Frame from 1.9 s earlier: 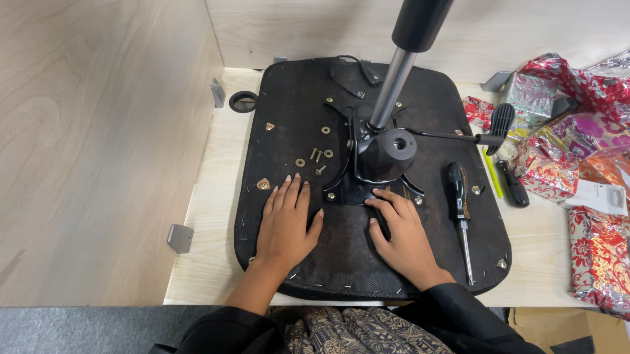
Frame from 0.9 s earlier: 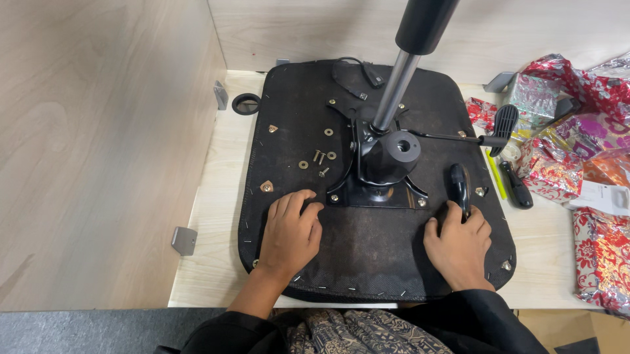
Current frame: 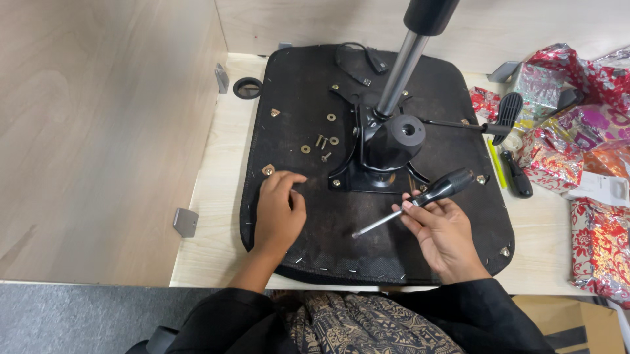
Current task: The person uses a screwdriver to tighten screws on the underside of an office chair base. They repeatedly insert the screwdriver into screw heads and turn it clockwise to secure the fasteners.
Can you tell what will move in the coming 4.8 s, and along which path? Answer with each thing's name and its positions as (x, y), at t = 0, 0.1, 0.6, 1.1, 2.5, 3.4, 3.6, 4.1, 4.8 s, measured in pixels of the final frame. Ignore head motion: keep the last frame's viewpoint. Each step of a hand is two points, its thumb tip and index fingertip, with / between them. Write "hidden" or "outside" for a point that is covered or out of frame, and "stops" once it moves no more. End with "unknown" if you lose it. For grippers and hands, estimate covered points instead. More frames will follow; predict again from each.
black-handled screwdriver: (426, 197) (426, 189) (387, 170) (346, 172) (262, 181) (253, 179) (252, 172) (270, 168) (244, 166)
left hand: (295, 191)/(302, 179) (285, 191)/(296, 172) (276, 194)/(291, 187) (278, 201)/(284, 205) (258, 205)/(273, 202) (263, 197)/(274, 196) (261, 191)/(274, 187) (272, 223)/(282, 214) (269, 219)/(276, 215)
right hand: (414, 205)/(420, 195) (408, 198)/(420, 184) (379, 180)/(382, 163) (339, 195)/(338, 175) (271, 203)/(278, 169) (262, 209)/(269, 178) (258, 203)/(272, 165) (265, 194)/(274, 167) (251, 180)/(268, 113)

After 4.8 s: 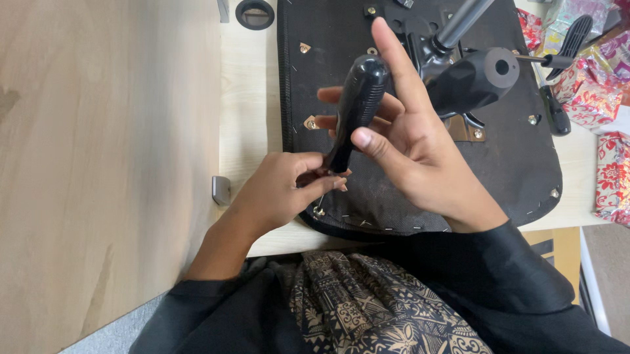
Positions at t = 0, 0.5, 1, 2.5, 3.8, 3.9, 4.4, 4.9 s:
black-handled screwdriver: (351, 122) (350, 135) (373, 136) (352, 151) (352, 174) (357, 165) (364, 157) (379, 145)
left hand: (340, 183)/(343, 177) (336, 195)/(340, 183) (334, 198)/(335, 194) (344, 179)/(328, 169) (367, 211)/(347, 165) (370, 206)/(355, 161) (376, 195)/(354, 148) (372, 185)/(360, 132)
right hand: (357, 141)/(384, 39) (334, 159)/(367, 69) (342, 137)/(418, 79) (379, 140)/(359, 81) (365, 188)/(338, 114) (359, 186)/(345, 114) (401, 156)/(373, 67) (396, 163)/(384, 97)

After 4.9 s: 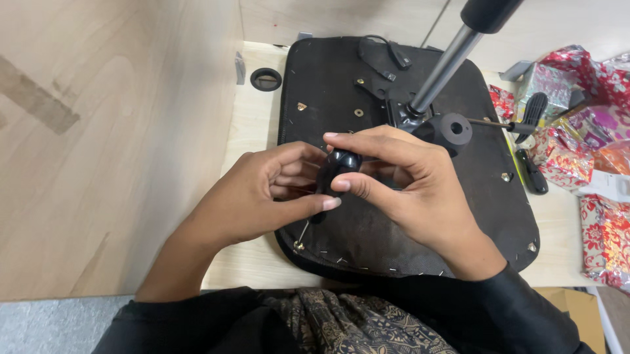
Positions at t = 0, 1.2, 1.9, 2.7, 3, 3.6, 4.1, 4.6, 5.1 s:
black-handled screwdriver: (334, 175) (317, 188) (322, 200) (321, 180) (317, 175) (323, 188) (327, 193) (322, 197) (320, 188)
left hand: (330, 206)/(328, 168) (329, 219)/(320, 181) (323, 232)/(327, 183) (333, 223)/(315, 179) (328, 211)/(320, 175) (331, 219)/(326, 180) (334, 226)/(331, 177) (325, 225)/(326, 175) (337, 231)/(323, 173)
right hand: (340, 186)/(331, 140) (337, 182)/(310, 150) (350, 202)/(321, 174) (319, 195)/(326, 159) (311, 190)/(324, 152) (352, 179)/(335, 163) (319, 216)/(319, 171) (339, 204)/(312, 166) (317, 205)/(317, 160)

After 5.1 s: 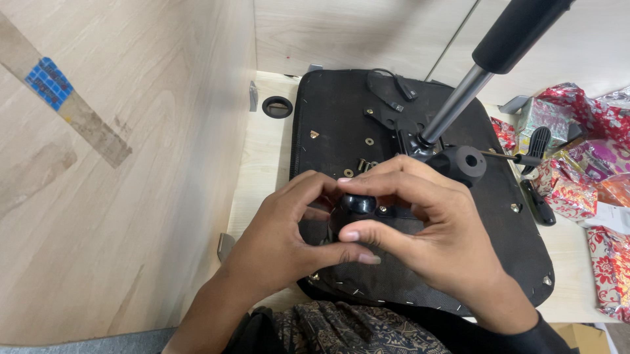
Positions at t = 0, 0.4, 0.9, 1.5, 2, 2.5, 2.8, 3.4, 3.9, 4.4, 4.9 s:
left hand: (368, 258)/(348, 200) (373, 256)/(354, 188) (372, 257)/(358, 200) (359, 254)/(354, 220) (369, 261)/(343, 215) (364, 252)/(351, 216) (359, 251)/(346, 207) (368, 250)/(353, 205) (359, 247)/(358, 215) (353, 251)/(342, 215) (381, 263)/(362, 194)
right hand: (350, 232)/(348, 188) (353, 246)/(335, 195) (349, 226)/(339, 187) (373, 224)/(338, 183) (371, 238)/(346, 197) (348, 223)/(369, 185) (367, 216)/(336, 179) (346, 226)/(349, 179) (354, 226)/(343, 189) (362, 222)/(337, 172) (351, 219)/(360, 174)

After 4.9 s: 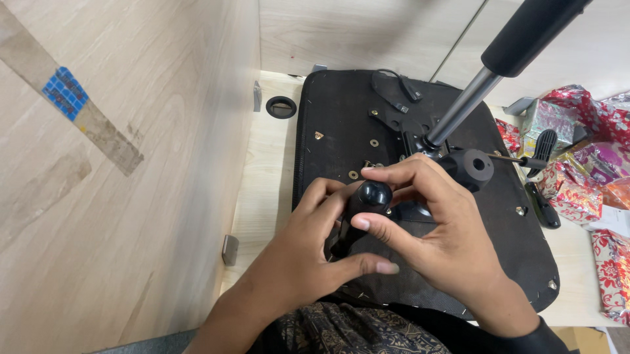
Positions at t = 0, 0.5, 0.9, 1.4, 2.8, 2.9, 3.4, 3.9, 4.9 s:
black-handled screwdriver: (363, 206) (366, 218) (363, 215) (368, 207) (355, 220) (353, 216) (371, 203) (356, 214) (354, 219)
left hand: (391, 267)/(371, 196) (375, 249)/(361, 203) (374, 246)/(362, 223) (373, 250)/(357, 219) (361, 266)/(354, 235) (368, 262)/(347, 227) (376, 243)/(364, 211) (359, 251)/(362, 231) (355, 251)/(353, 238)
right hand: (362, 222)/(371, 177) (366, 237)/(349, 193) (376, 219)/(356, 188) (349, 224)/(361, 180) (368, 227)/(352, 189) (360, 231)/(347, 192) (356, 203)/(375, 178) (368, 226)/(350, 177) (353, 224)/(331, 186)

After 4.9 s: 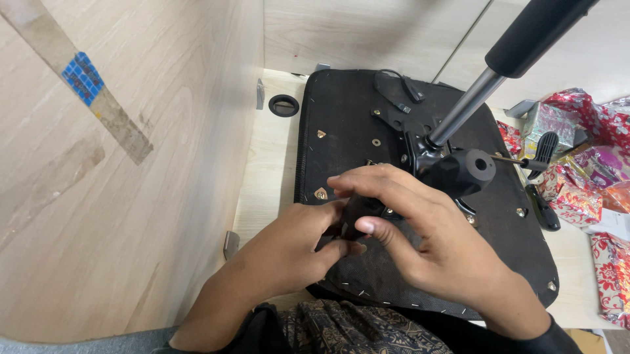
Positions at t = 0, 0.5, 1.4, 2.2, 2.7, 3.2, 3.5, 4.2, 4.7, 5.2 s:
black-handled screwdriver: (358, 215) (374, 207) (352, 205) (342, 204) (350, 204) (339, 202) (341, 205) (354, 209) (368, 201) (360, 209)
left hand: (358, 247)/(356, 234) (378, 245)/(366, 226) (360, 244)/(352, 224) (348, 246)/(344, 225) (359, 247)/(345, 220) (351, 237)/(346, 219) (344, 244)/(344, 214) (351, 247)/(352, 218) (366, 243)/(348, 221) (355, 246)/(353, 221)
right hand: (359, 220)/(337, 181) (347, 214)/(368, 184) (342, 228)/(350, 174) (348, 217)/(352, 174) (338, 223)/(377, 180) (355, 206)/(340, 154) (338, 220)/(337, 173) (365, 207)/(372, 179) (355, 206)/(393, 183) (374, 218)/(354, 154)

